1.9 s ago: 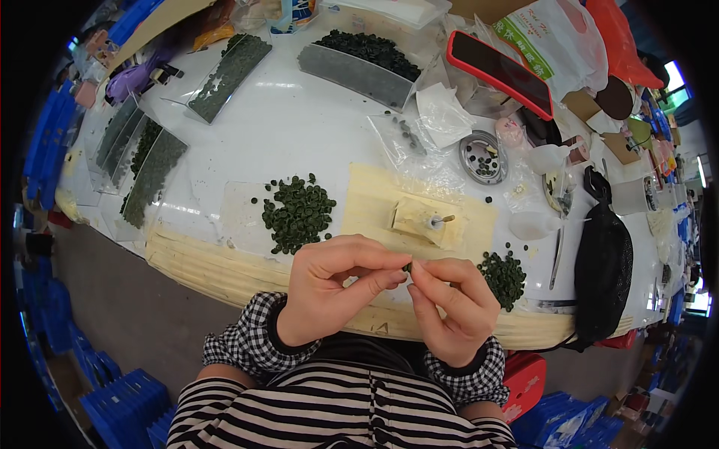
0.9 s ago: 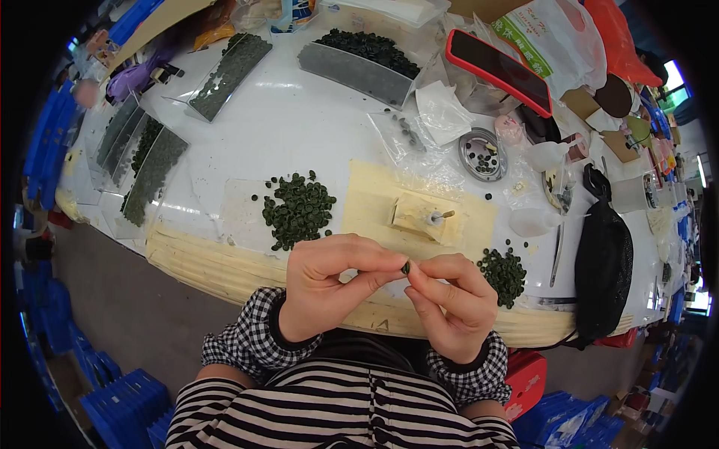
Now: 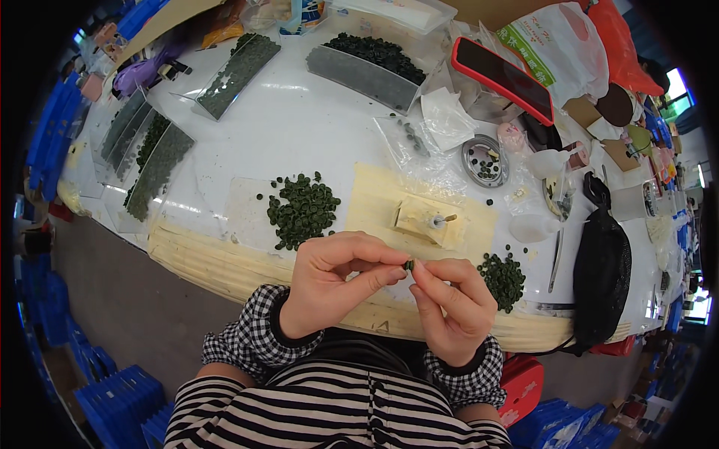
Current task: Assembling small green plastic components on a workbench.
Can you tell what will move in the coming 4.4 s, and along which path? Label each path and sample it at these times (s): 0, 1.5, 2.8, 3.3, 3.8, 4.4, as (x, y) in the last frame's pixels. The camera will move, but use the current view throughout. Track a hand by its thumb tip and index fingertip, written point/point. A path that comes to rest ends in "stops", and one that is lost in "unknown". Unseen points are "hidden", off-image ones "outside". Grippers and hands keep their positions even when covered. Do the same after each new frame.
small green plastic component: (409, 265) (408, 266) (407, 266) (406, 267) (391, 251) (391, 257)
thin glue applicator needle: (447, 219) (447, 219) (447, 219) (447, 219) (447, 219) (427, 254)
left hand: (393, 275)/(404, 257) (393, 270)/(403, 257) (392, 272)/(400, 259) (392, 272)/(400, 258) (375, 255)/(387, 241) (375, 257)/(392, 248)

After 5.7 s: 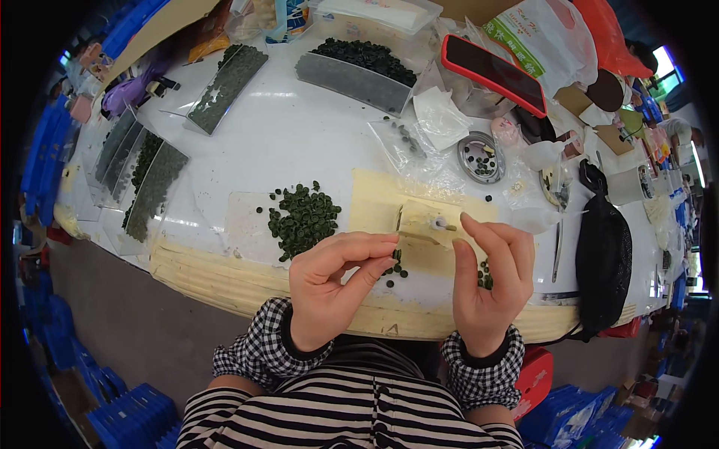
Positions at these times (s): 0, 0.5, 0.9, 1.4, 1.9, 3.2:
small green plastic component: (397, 254) (401, 256) (401, 260) (402, 261) (404, 264) (406, 265)
left hand: (384, 264)/(391, 248) (388, 269)/(396, 250) (387, 270)/(396, 251) (389, 269)/(398, 251) (388, 270)/(399, 257) (396, 274)/(400, 253)
right hand: (452, 244)/(461, 221) (410, 284)/(408, 254) (408, 286)/(406, 257) (405, 287)/(404, 259) (407, 291)/(403, 263) (412, 284)/(408, 256)

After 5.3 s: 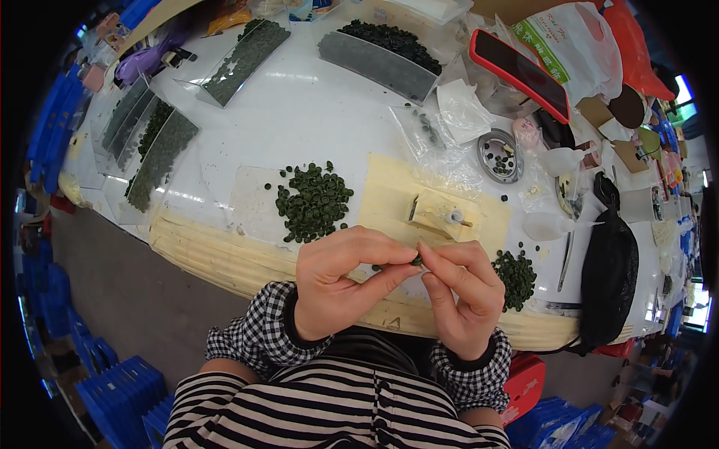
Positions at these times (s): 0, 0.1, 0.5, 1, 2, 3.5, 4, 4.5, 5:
small green plastic component: (417, 260) (417, 261) (413, 256) (401, 255) hidden hidden hidden hidden hidden
small green plastic disc: hidden hidden hidden hidden hidden (448, 273) (435, 265) (428, 263) (424, 263)
left hand: (407, 271)/(408, 253) (407, 271)/(407, 253) (403, 265)/(403, 249) (387, 256)/(393, 246) (326, 234)/(330, 223) (407, 264)/(426, 250) (407, 276)/(422, 253) (410, 278)/(421, 259) (405, 272)/(418, 254)

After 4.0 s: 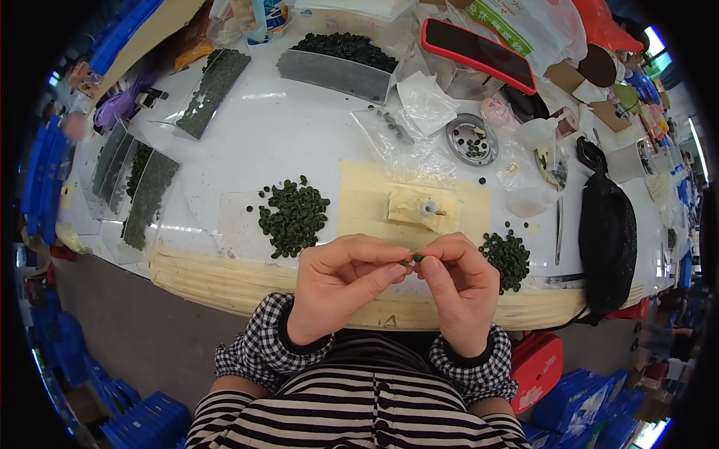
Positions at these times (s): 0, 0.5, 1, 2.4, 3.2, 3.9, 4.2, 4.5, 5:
thin glue applicator needle: (438, 212) (438, 212) (438, 212) (438, 212) (438, 212) (440, 212) (446, 238) (420, 246) (420, 244)
small green plastic cap: (404, 263) (406, 261) (404, 260) (407, 264) (406, 263) (389, 247) stops
small green plastic disc: (418, 258) (410, 258) (406, 259) (409, 263) (408, 262) (391, 246) stops
left hand: (391, 274)/(401, 249) (395, 275)/(401, 255) (389, 270)/(398, 250) (392, 275)/(400, 257) (392, 273)/(400, 255) (376, 255)/(385, 240) stops
right hand: (420, 266)/(418, 253) (414, 263)/(419, 255) (407, 275)/(409, 255) (409, 286)/(409, 261) (409, 285)/(407, 261) (448, 221)/(455, 202) (465, 235)/(472, 223) (445, 242)/(447, 230) (438, 243)/(443, 232)

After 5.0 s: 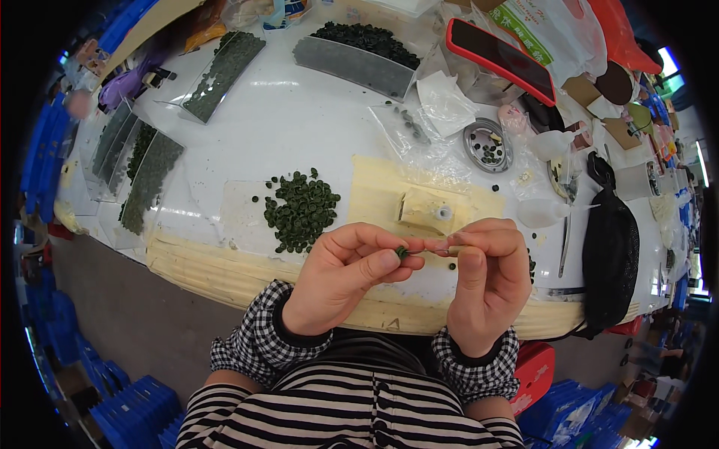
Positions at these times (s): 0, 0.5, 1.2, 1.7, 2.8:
thin glue applicator needle: (436, 250) (455, 212) (452, 219) stops
right hand: (453, 251)/(459, 239) (461, 216)/(471, 212) (412, 278)/(413, 248) stops

